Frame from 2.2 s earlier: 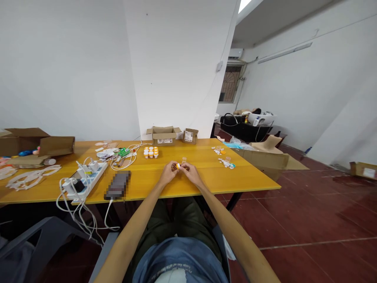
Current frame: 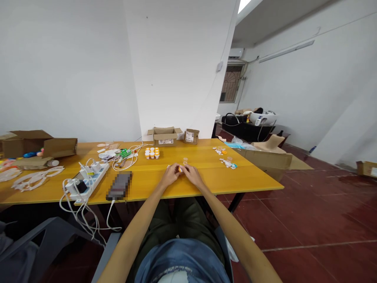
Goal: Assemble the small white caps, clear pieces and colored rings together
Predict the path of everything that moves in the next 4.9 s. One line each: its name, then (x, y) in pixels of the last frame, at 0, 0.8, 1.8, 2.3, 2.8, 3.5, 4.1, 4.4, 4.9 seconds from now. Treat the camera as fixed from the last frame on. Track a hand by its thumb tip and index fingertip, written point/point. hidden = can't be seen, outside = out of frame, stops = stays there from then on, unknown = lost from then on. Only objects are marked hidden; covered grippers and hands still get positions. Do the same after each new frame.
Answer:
small white plastic piece: hidden hidden (192, 170) (192, 169) (187, 168) (186, 166) (184, 167) (181, 166) (181, 168)
small clear plastic piece: hidden hidden hidden (159, 168) (159, 168) (169, 163) (176, 165) (179, 167) hidden
left hand: (180, 173)/(181, 169) (182, 174)/(180, 170) (179, 174)/(178, 169) (170, 170)/(175, 165) (171, 169)/(174, 171) (170, 160)/(171, 164) (179, 167)/(179, 165) (179, 168)/(181, 166) (182, 169)/(184, 167)
right hand: (179, 167)/(180, 173) (178, 170)/(178, 171) (194, 165)/(191, 165) (191, 170)/(188, 170) (186, 168)/(186, 168) (184, 167)/(183, 166) (183, 167)/(183, 165) (182, 168)/(182, 167) (181, 170)/(182, 168)

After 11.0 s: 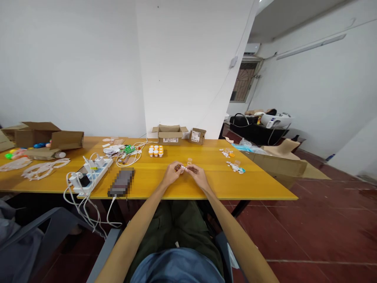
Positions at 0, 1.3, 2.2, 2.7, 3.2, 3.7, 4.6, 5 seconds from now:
small clear plastic piece: hidden hidden hidden hidden hidden (171, 161) (175, 164) (179, 165)
left hand: (184, 168)/(184, 168) (185, 169)/(186, 168) (185, 168)/(186, 168) (185, 169)/(186, 167) (184, 167)/(186, 169) (172, 160)/(175, 162) (175, 164)/(176, 166) (181, 166)/(181, 167)

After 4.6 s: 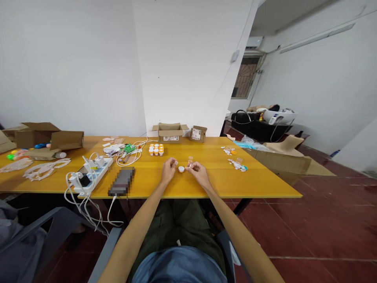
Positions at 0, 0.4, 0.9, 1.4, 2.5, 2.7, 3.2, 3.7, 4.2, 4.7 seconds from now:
left hand: (176, 163)/(177, 164) (182, 164)/(182, 165) (184, 168)/(187, 168) (184, 169)/(188, 166) (183, 169)/(187, 166) (183, 169)/(187, 166) (184, 169)/(187, 166) (185, 169)/(187, 166) (187, 168)/(189, 167) (187, 167)/(185, 167)

